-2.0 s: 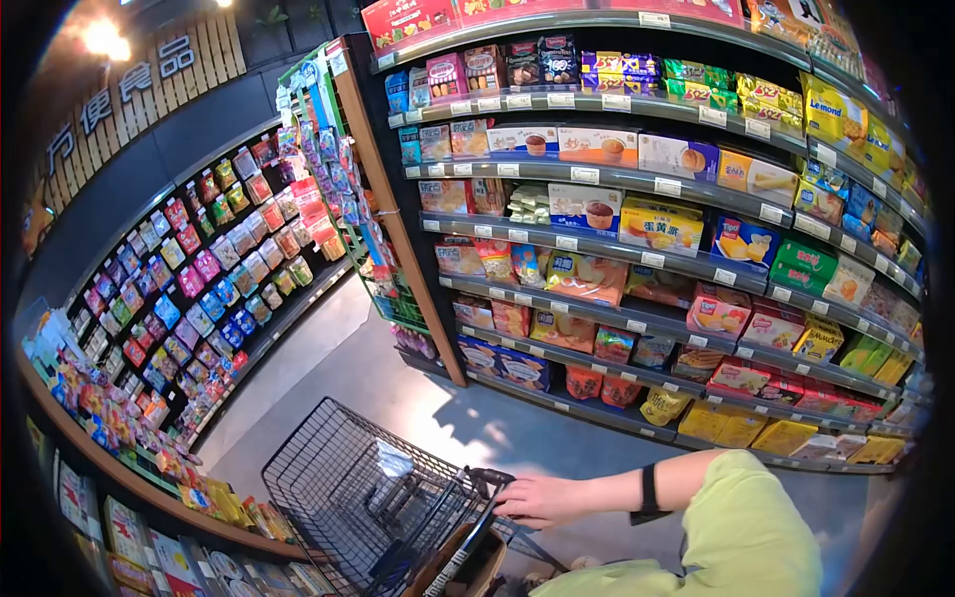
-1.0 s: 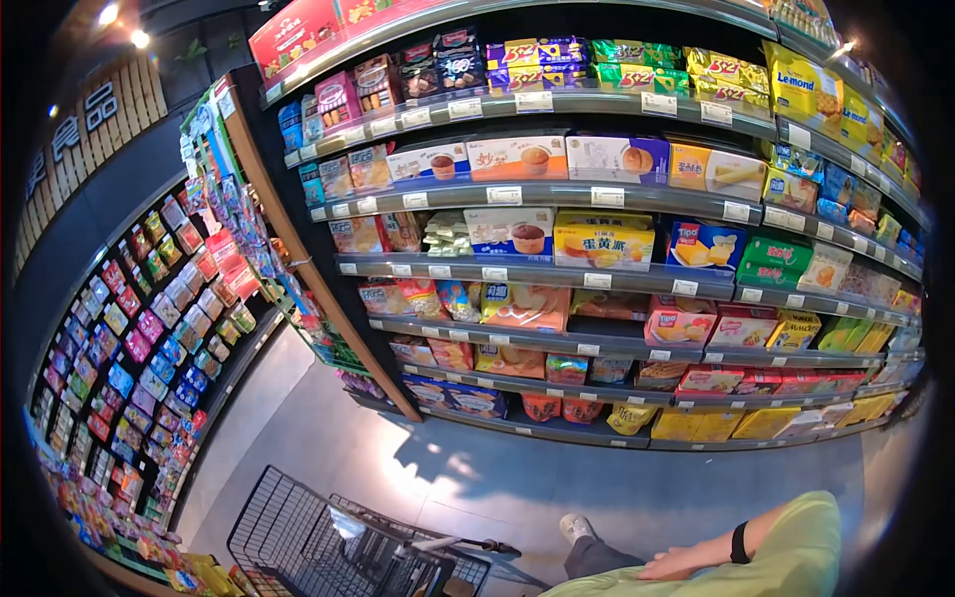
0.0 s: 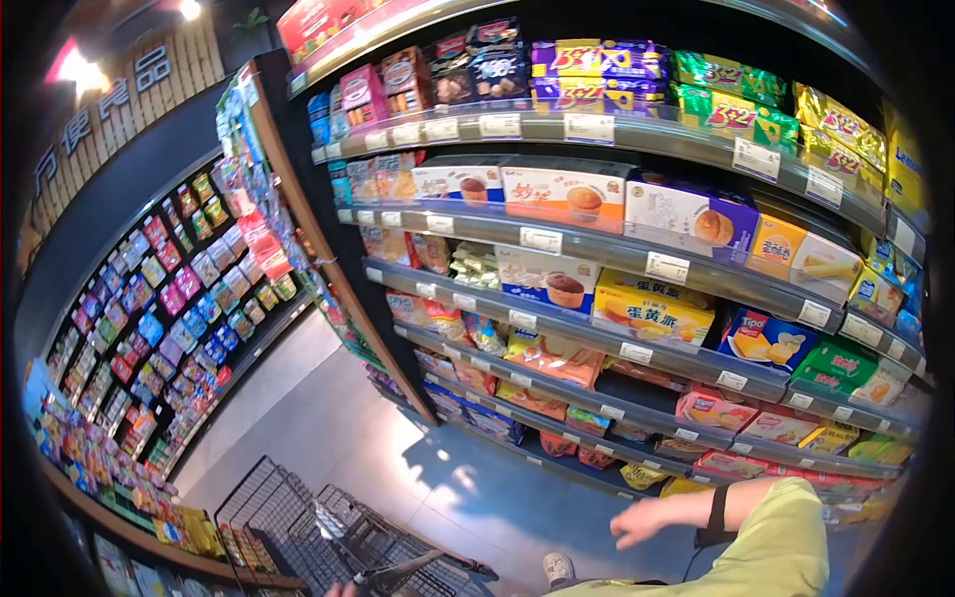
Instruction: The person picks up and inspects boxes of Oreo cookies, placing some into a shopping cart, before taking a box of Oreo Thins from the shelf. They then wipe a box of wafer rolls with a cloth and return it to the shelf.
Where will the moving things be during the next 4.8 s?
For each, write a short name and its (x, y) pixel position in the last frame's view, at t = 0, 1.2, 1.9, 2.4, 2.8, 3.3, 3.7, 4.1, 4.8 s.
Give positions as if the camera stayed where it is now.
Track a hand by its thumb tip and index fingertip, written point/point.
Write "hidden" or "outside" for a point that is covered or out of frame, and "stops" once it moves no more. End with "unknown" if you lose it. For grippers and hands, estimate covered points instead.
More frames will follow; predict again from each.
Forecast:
black wire shopping cart: (328, 540) (322, 571) (325, 516) (333, 493) (330, 475) (326, 466) (337, 450) (355, 442) (369, 433)
white cloth: (330, 522) (330, 522) (330, 522) (330, 522) (330, 522) (330, 522) (387, 490) (381, 474) (388, 398)
left hand: (370, 593)/(345, 583) outside outside (346, 550)/(334, 543) (323, 537)/(323, 538) (347, 462)/(346, 461) (372, 482)/(369, 481) (378, 466)/(378, 468) (379, 402)/(390, 393)
right hand: (617, 539)/(616, 524) (386, 583)/(352, 580) (387, 536)/(354, 529) (409, 447)/(390, 436) (417, 436)/(390, 432) (413, 436)/(387, 431) (413, 439)/(392, 430) (413, 441)/(399, 428) (386, 407)/(395, 397)

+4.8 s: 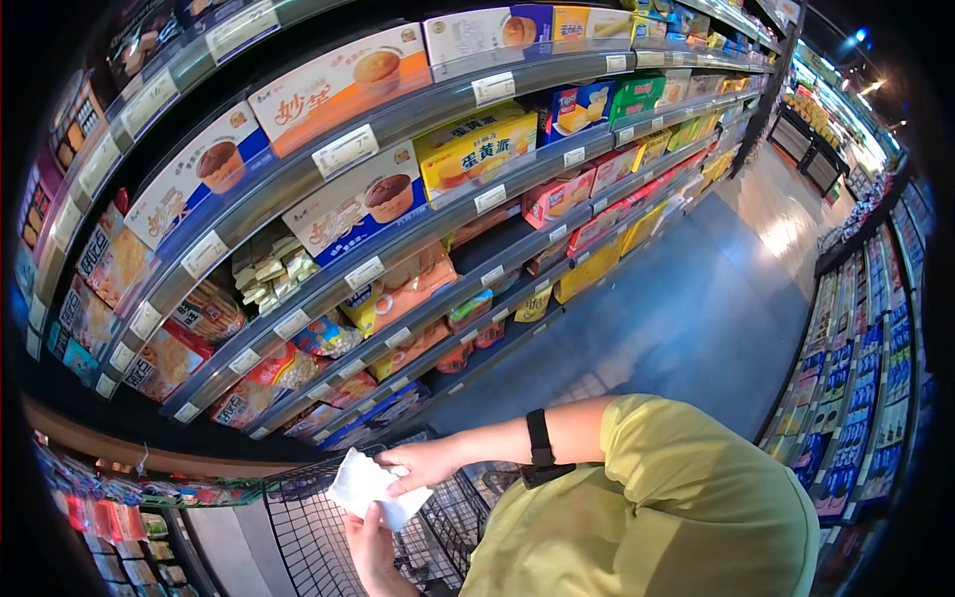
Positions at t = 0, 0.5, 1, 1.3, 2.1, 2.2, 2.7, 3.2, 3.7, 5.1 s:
white cloth: (376, 490) (473, 416) (575, 352) (582, 337) (640, 193) (646, 168) (622, 137) (646, 162) (670, 181) (635, 264)
green box of wafer rolls: (639, 90) (639, 90) (639, 90) (639, 90) (639, 90) (639, 90) (640, 89) (659, 99) (674, 158) (686, 159)
left hand: (372, 504)/(360, 485) (466, 400)/(479, 390) (647, 287)/(632, 278) (654, 260)/(639, 252) (634, 146)/(625, 136) (646, 132)/(629, 114) (651, 107)/(624, 90) (654, 112)/(652, 121) (687, 171)/(665, 170) (694, 175)/(692, 179)
right hand: (390, 498)/(374, 480) (528, 357)/(519, 335) (660, 289)/(658, 282) (672, 259)/(650, 251) (684, 155)/(672, 137) (685, 136)/(675, 113) (672, 108)/(665, 86) (697, 127)/(685, 103) (712, 143)/(700, 134) (722, 196)/(721, 188)

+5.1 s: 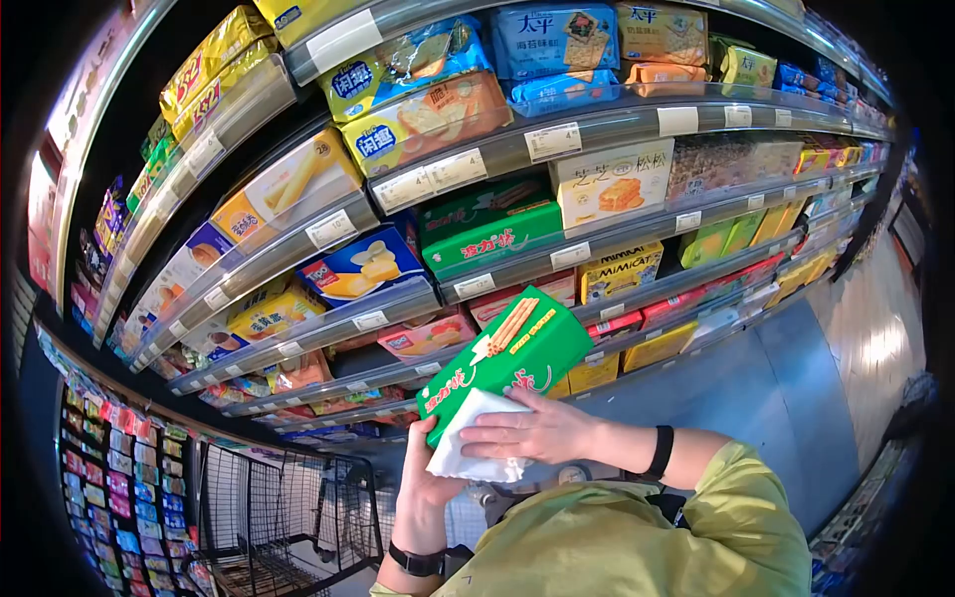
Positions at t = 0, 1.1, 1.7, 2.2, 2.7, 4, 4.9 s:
white cloth: (480, 439) (608, 367) (585, 404) (566, 412) (512, 485) (510, 486) (566, 274)
green box of wafer rolls: (504, 363) (475, 371) (476, 366) (458, 360) (472, 411) (472, 414) (481, 239)
left hand: (426, 416)/(470, 406) (412, 437)/(412, 394) (410, 422)/(398, 384) (376, 409)/(411, 393) (412, 400)/(448, 385) (405, 397)/(445, 382) (430, 307)/(406, 279)
right hand: (516, 453)/(471, 453) (612, 342)/(591, 309) (569, 368)/(558, 317) (564, 396)/(545, 323) (534, 483)/(467, 443) (529, 479)/(468, 446) (563, 245)/(569, 225)

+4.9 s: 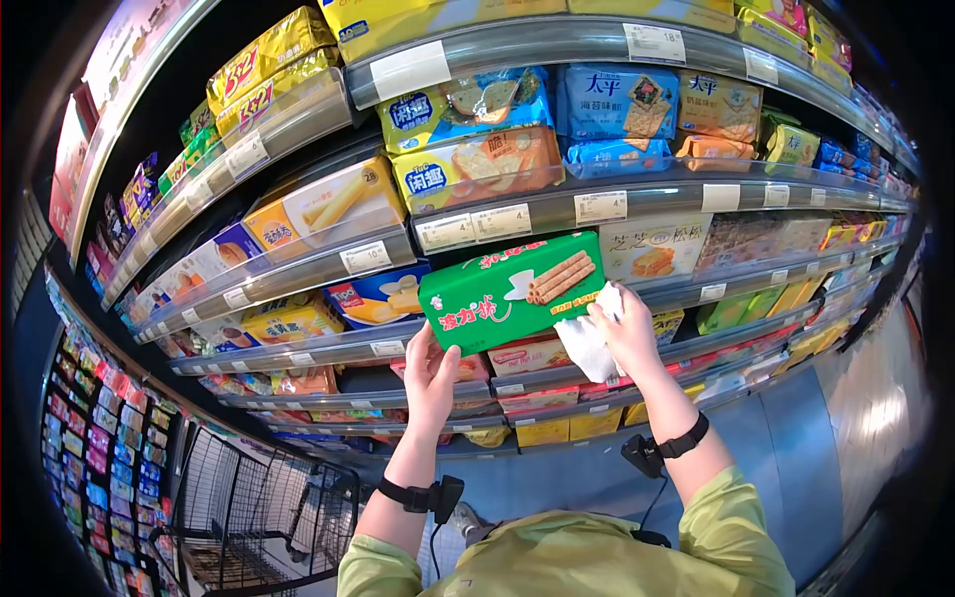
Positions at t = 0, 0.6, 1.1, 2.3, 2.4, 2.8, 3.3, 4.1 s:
white cloth: (591, 337) (586, 317) (580, 307) (566, 324) (566, 329) (565, 336) (565, 336) (593, 335)
green box of wafer rolls: (513, 291) (513, 275) (511, 269) (516, 259) stops
left hand: (454, 351)/(434, 319) (453, 315)/(433, 285) (451, 302)/(430, 274) (477, 320)/(449, 295) (480, 320)/(450, 295) (483, 319)/(449, 296) (477, 321)/(449, 298) (483, 334)/(455, 306)
right hand: (593, 310)/(601, 289) (589, 290)/(604, 270) (584, 280)/(599, 260) (573, 299)/(591, 266) (575, 301)/(595, 270) (573, 304)/(590, 284) (574, 304)/(592, 283) (601, 310)/(617, 291)

